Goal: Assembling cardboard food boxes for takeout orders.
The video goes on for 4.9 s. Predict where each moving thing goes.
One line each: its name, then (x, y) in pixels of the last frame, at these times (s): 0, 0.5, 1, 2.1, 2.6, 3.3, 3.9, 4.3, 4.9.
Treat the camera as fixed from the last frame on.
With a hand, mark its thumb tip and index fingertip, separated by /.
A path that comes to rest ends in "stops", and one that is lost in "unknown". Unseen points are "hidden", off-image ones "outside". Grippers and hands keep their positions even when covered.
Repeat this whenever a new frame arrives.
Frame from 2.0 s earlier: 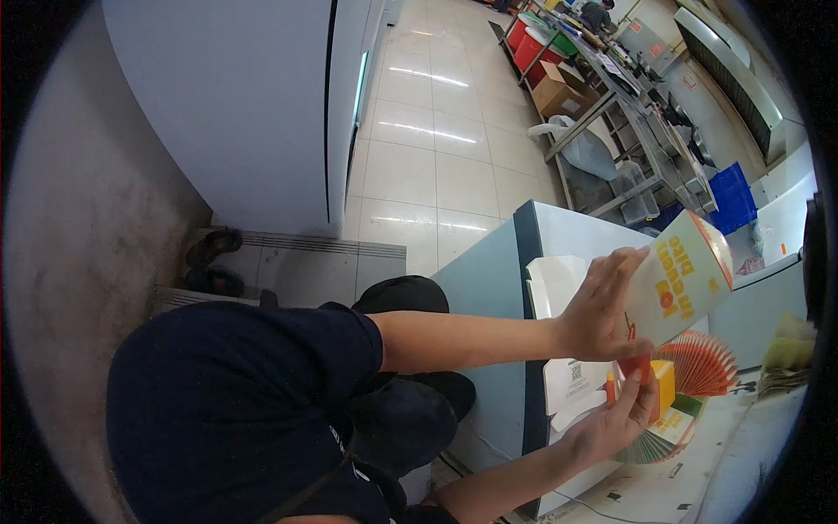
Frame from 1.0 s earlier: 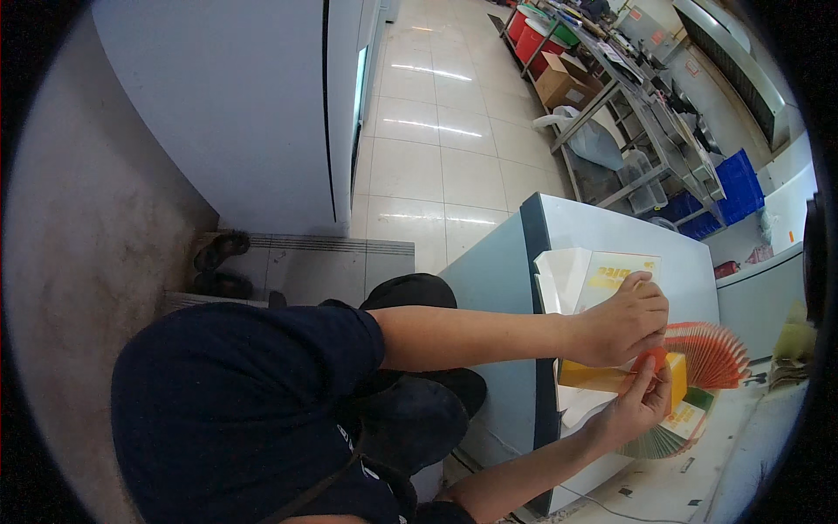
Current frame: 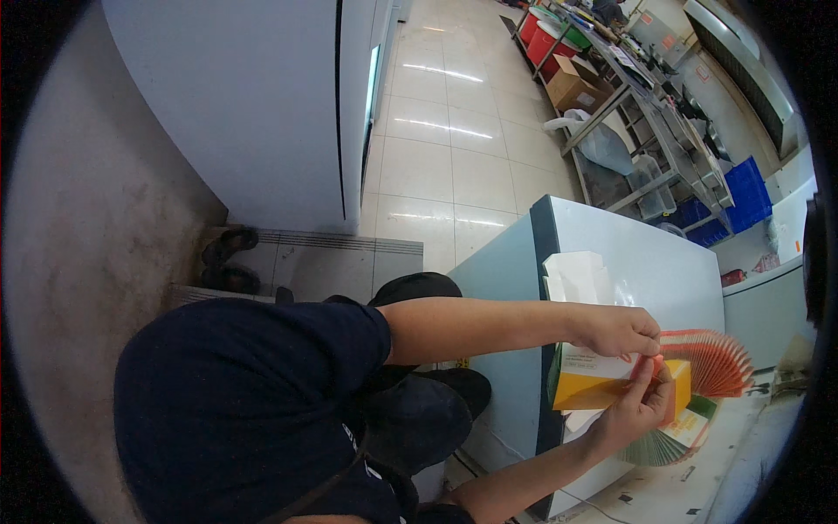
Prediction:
orange and yellow printed takeout box: (602, 367) (604, 363) (620, 334) (584, 376) (587, 381) (581, 387) (577, 388) (546, 412) (565, 332)
left hand: (656, 353)/(644, 364) (654, 353)/(651, 349) (652, 371)/(661, 353) (638, 370)/(644, 376) (637, 367)/(638, 367) (636, 372)/(634, 370) (627, 383)/(625, 380) (578, 407)/(582, 402) (570, 358)/(547, 255)
right hand: (651, 365)/(655, 359) (659, 361)/(657, 357) (660, 361)/(663, 356) (650, 369)/(654, 361) (646, 374)/(653, 365) (645, 375)/(651, 367) (632, 385)/(654, 369) (576, 447)/(586, 440) (539, 401)/(548, 395)

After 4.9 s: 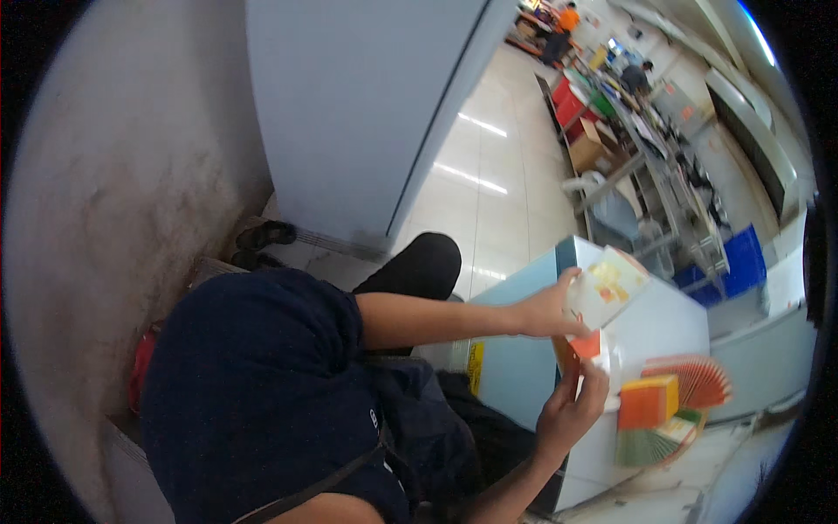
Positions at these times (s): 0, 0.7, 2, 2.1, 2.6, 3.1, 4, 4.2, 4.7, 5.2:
orange and yellow printed takeout box: (589, 321) (596, 282) (598, 285) (594, 288) (575, 315) (570, 271) (598, 273) (601, 277) (590, 276) (589, 273)
left hand: (593, 340)/(575, 274) (593, 304)/(591, 249) (601, 247)/(591, 249) (594, 256)/(584, 260) (584, 312)/(584, 308) (570, 250)/(575, 250) (574, 257)/(578, 251) (576, 258)/(580, 254) (569, 262)/(574, 259) (571, 255)/(578, 256)
right hand: (572, 369)/(578, 364) (594, 312)/(596, 309) (613, 330)/(612, 322) (615, 324)/(613, 318) (600, 316)/(603, 318) (572, 282)/(589, 276) (592, 292)/(594, 296) (597, 298)/(599, 301) (592, 298)/(592, 298) (587, 295)/(589, 292)

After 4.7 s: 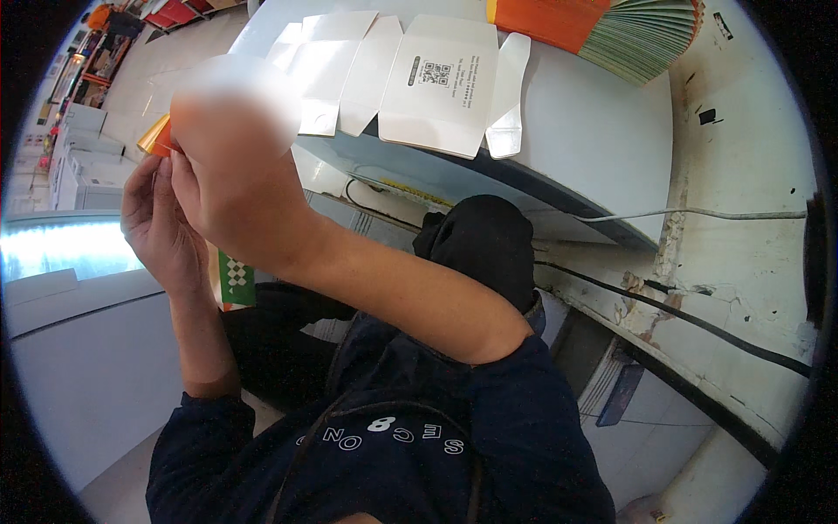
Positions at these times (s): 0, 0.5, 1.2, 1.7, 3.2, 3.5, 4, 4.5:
orange and yellow printed takeout box: (168, 139) (156, 147) (28, 188) (164, 190) outside outside outside outside
left hand: (163, 170)/(162, 156) (147, 177)/(149, 160) (108, 188)/(128, 129) (208, 115)/(189, 91) (260, 110)/(258, 92) (275, 106)/(264, 85) (286, 126)/(268, 91) (275, 115)/(260, 102)
right hand: (177, 159)/(187, 143) (172, 173)/(174, 158) (215, 48)/(200, 48) (302, 43)/(293, 42) outside unknown

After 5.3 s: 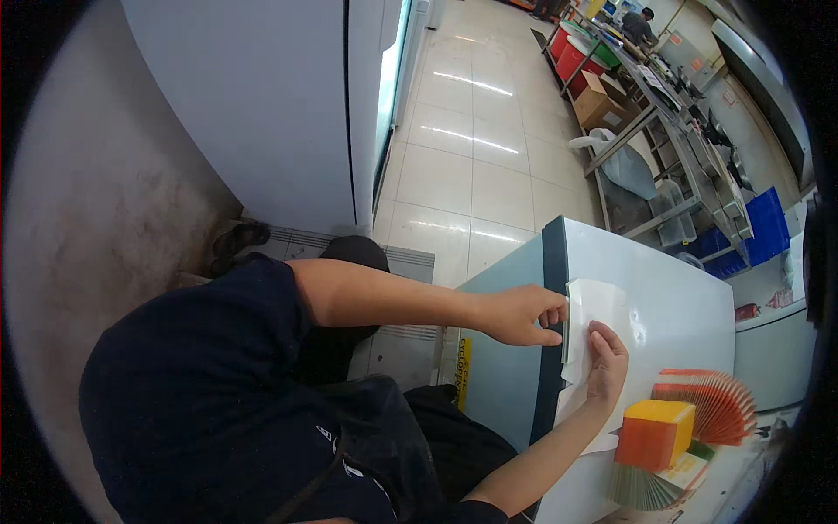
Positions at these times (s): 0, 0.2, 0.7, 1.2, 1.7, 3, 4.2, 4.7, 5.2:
printed takeout box blank with white inside: (589, 354) (595, 361) (595, 358) (667, 343) (623, 352) (574, 353) (590, 363) (577, 368) (582, 365)
left hand: (558, 344)/(562, 323) (549, 346)/(559, 320) (537, 359)/(575, 331) (537, 358)/(571, 333) (660, 357)/(685, 287) (642, 353)/(630, 340) (638, 412)/(640, 367) (649, 380)/(639, 370) (630, 411)/(626, 389)
right hand: (600, 330)/(598, 322) (575, 336)/(587, 322) (601, 335)/(596, 325) (672, 355)/(682, 343) (661, 375)/(669, 360) (633, 370)/(639, 364) (647, 394)/(657, 378) (647, 390)/(653, 380) (636, 408)/(670, 376)

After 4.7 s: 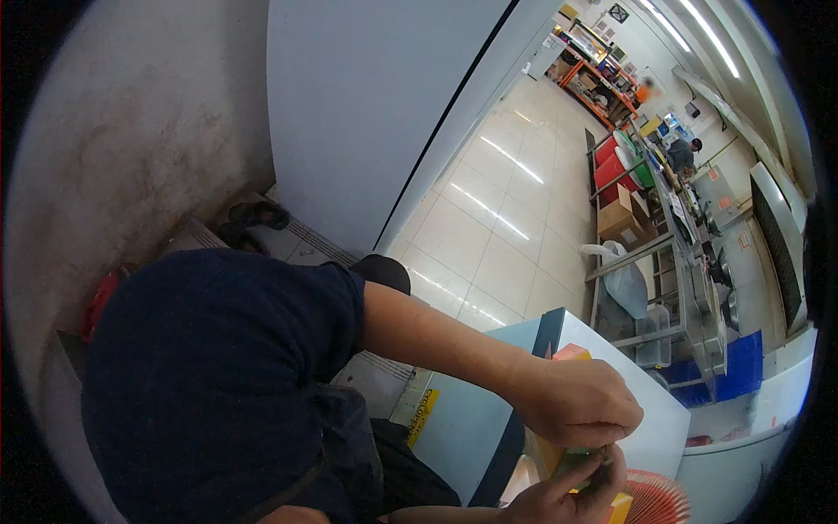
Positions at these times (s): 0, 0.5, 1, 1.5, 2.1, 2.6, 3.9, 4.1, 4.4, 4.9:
printed takeout box blank with white inside: (566, 413) (565, 415) (656, 396) (605, 342) (601, 363) (618, 340) (614, 356) (610, 352) (622, 344) (598, 358)
left hand: (611, 443)/(604, 436) (591, 465)/(590, 448) (598, 468)/(623, 452) (615, 389)/(615, 378) (587, 414)/(611, 387) (611, 405)/(621, 387) (614, 410)/(617, 407) (612, 413)/(616, 403) (618, 406)/(624, 394) (589, 419)/(606, 400)
right hand: (610, 448)/(614, 444) (593, 468)/(624, 451) (634, 454)/(645, 460) (613, 417)/(617, 408) (606, 415)/(615, 417) (611, 415)/(616, 423) (616, 425)/(618, 430) (619, 424)/(619, 429) (620, 421)/(620, 419) (619, 425)/(628, 417)

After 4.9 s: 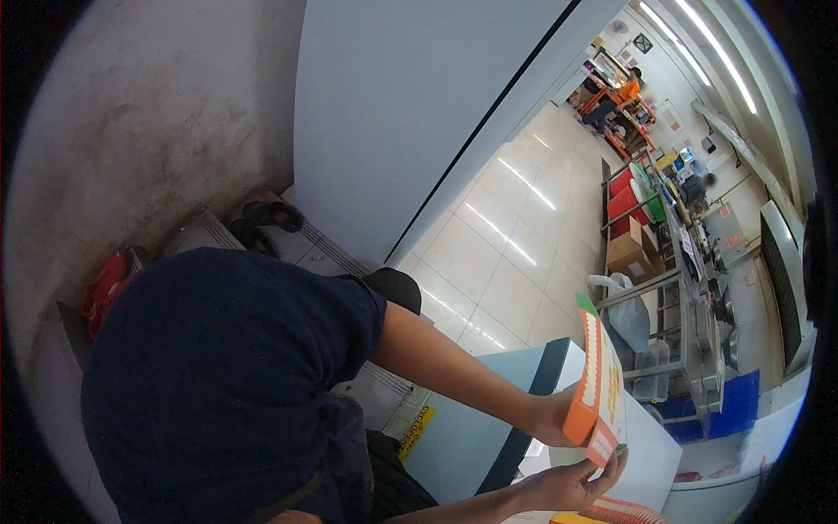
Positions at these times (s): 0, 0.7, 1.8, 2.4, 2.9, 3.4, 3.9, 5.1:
printed takeout box blank with white inside: (597, 390) (617, 367) (525, 454) (532, 442) (517, 436) (516, 432) (579, 413) (576, 387)
left hand: (583, 449)/(601, 432) (606, 451)/(617, 421) (606, 426)/(618, 431) (618, 433)/(621, 433) (592, 433)/(593, 428) (587, 438)/(587, 436) (621, 435)/(622, 426) (614, 448)/(606, 444)
right hand: (612, 457)/(621, 450) (599, 431)/(617, 434) (603, 462)/(613, 457) (617, 476)/(618, 469) (602, 454)/(604, 444) (598, 454)/(598, 441) (609, 461)/(614, 456) (605, 455)/(613, 451)

